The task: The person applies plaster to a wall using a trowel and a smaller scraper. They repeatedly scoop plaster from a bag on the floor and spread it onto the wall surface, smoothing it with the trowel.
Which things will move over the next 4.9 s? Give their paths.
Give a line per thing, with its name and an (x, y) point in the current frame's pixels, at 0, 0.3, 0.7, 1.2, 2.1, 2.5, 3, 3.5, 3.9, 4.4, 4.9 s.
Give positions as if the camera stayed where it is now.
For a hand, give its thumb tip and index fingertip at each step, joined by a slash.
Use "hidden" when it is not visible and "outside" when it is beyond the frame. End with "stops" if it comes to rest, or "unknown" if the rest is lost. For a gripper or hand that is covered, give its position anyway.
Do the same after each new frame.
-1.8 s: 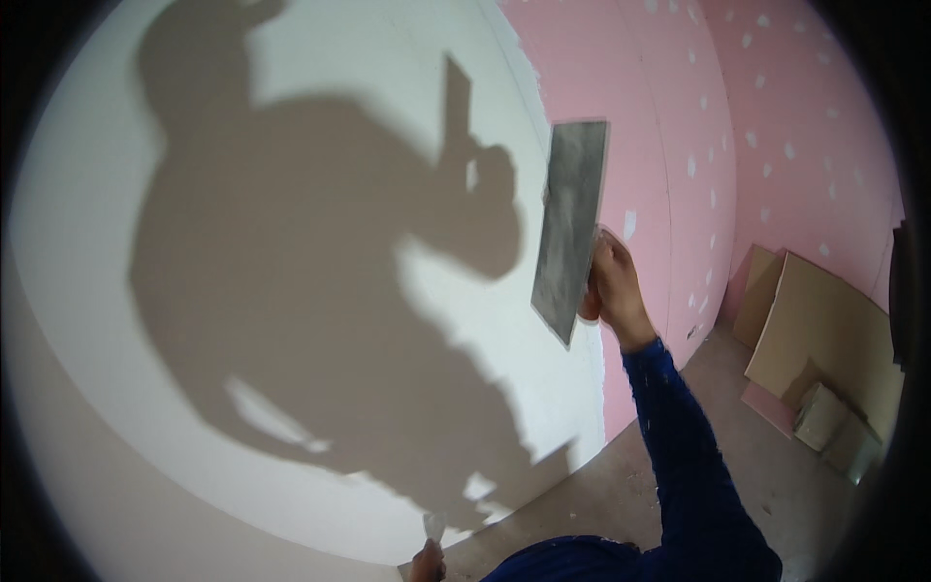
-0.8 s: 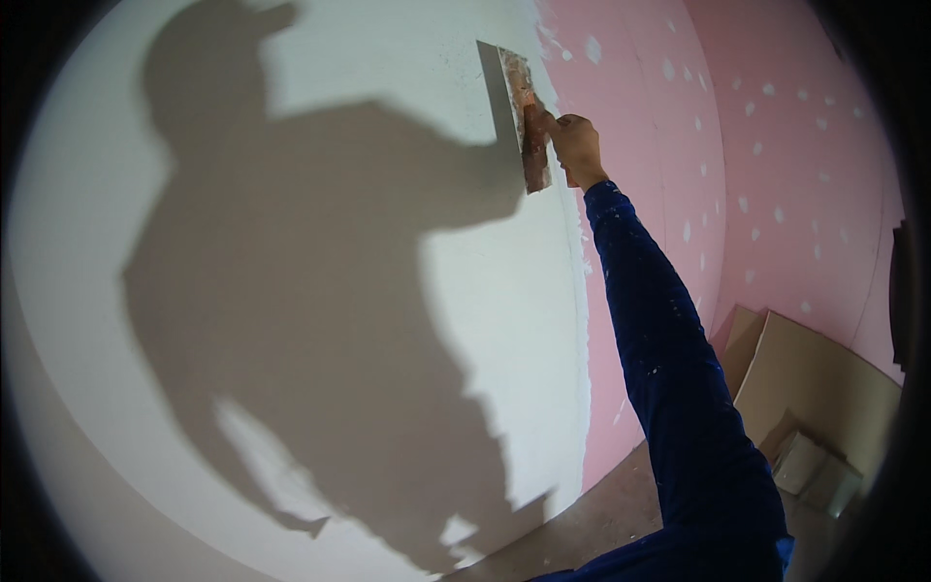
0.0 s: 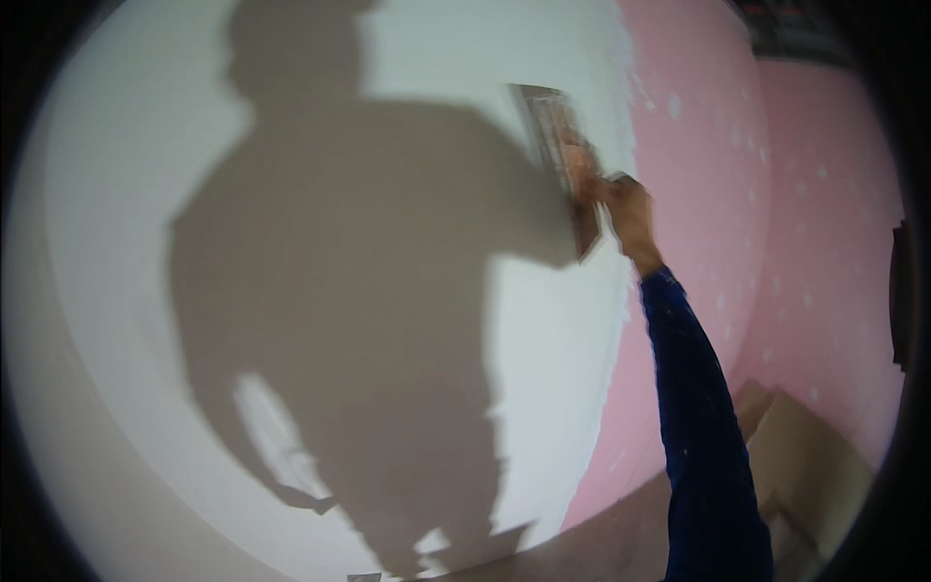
rectangular steel trowel with orange handle: (566, 169) (674, 135) (673, 70) (734, 89) hidden hidden (843, 500) hidden (774, 555) hidden hidden
small metal scraper: hidden hidden (542, 576) outside outside outside hidden hidden hidden hidden hidden
left hand: (396, 578)/outside outside outside outside outside outside (728, 480)/(721, 481) (835, 415)/(830, 417) unknown
right hand: (587, 176)/(596, 190) (690, 143)/(693, 159) (696, 75)/(701, 80) (746, 97)/(742, 102) (792, 436)/(789, 446) (829, 461)/(824, 475) (818, 530)/(812, 544) outside (751, 562)/(738, 571) unknown

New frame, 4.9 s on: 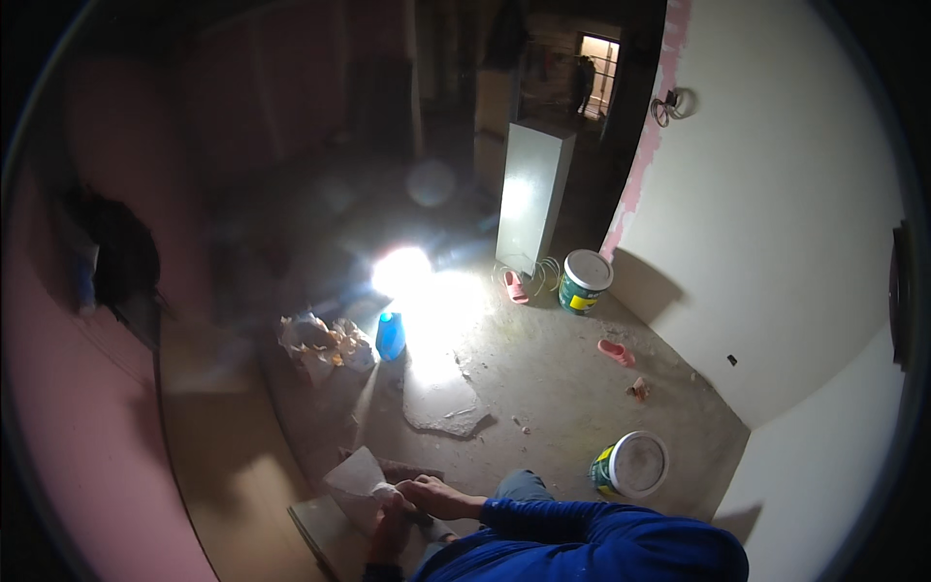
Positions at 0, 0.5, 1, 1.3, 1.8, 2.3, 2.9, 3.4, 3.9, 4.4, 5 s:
rectangular steel trowel with orange handle: (407, 476) (341, 398) (291, 392) (295, 419) (295, 422) (333, 385) (360, 345) (359, 347) (346, 341) stops
small metal scraper: (364, 480) (365, 400) (438, 370) (417, 427) (425, 413) (421, 420) (488, 367) (481, 377) (382, 360) (315, 356) hidden
left hand: (396, 496)/(410, 487) (373, 423)/(387, 423) (312, 445)/(312, 438) (319, 477)/(324, 478) (324, 480)/(328, 485) (326, 412)/(334, 417) (360, 339)/(353, 336) (366, 349)/(358, 343) (306, 389)/(301, 384) (302, 376)/(297, 373) (308, 378)/(304, 375)
right hand: (410, 501)/(402, 497) (388, 432)/(387, 441) (430, 405)/(434, 408) (410, 455)/(416, 458) (421, 439)/(421, 443) (416, 438)/(417, 443) (473, 394)/(480, 391) (467, 405)/(473, 405) (393, 372)/(394, 361) (327, 359)/(331, 359) (323, 348)/(327, 347)

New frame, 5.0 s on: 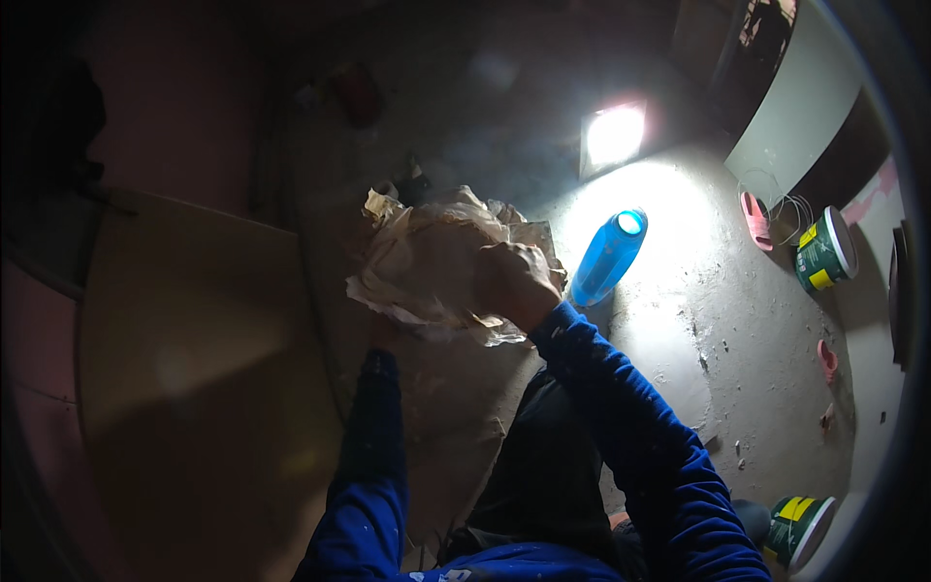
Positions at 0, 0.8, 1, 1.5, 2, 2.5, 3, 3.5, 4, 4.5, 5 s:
small metal scraper: hidden hidden hidden hidden hidden hidden hidden (459, 274) (466, 282) (523, 308) (679, 350)
left hand: (404, 315)/(394, 304) (419, 326)/(407, 314) (418, 324)/(406, 311) (408, 311)/(396, 298) (467, 340)/(462, 301) (458, 370)/(447, 362) (477, 370)/(459, 370) (474, 360)/(467, 334) (482, 365)/(471, 347) (484, 369)/(474, 351) (469, 367)/(463, 350)
right hand: (479, 282)/(488, 276) (479, 280)/(485, 279) (479, 282)/(487, 282) (468, 286)/(476, 282) (469, 285)/(476, 285) (465, 287)/(472, 286) (464, 290)/(466, 288) (483, 277)/(483, 287) (506, 286)/(500, 302) (575, 311)/(558, 321) (710, 371)/(695, 368)

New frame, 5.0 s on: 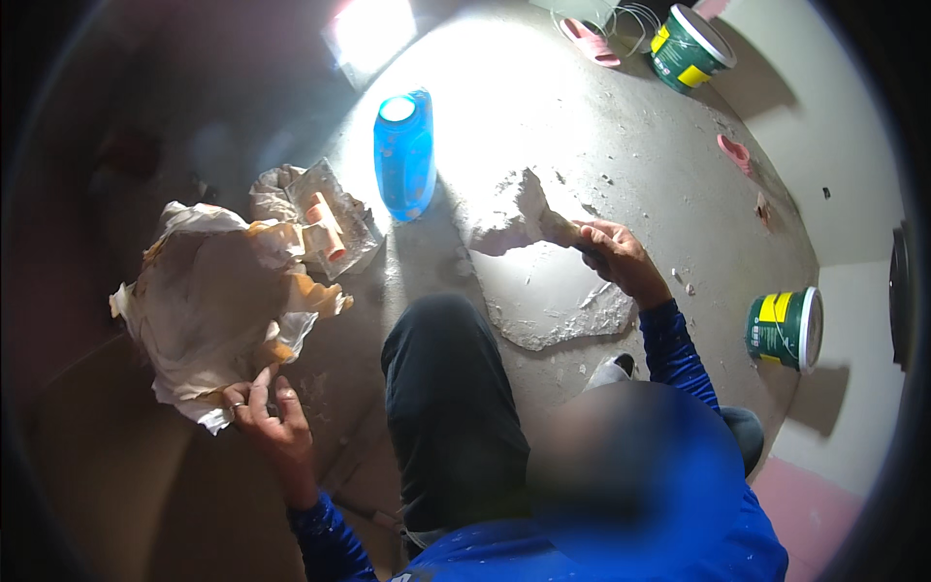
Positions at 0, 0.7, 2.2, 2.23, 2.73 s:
small metal scraper: (532, 221) (602, 253) hidden hidden hidden
left hand: (280, 387)/(268, 371) (253, 413)/(272, 428) (275, 355)/(252, 347) (273, 351)/(253, 344) (280, 353)/(258, 341)
right hand: (586, 229)/(567, 231) (621, 244)/(623, 243) (276, 279)/(285, 274) (273, 279)/(282, 275) (274, 275)/(278, 262)

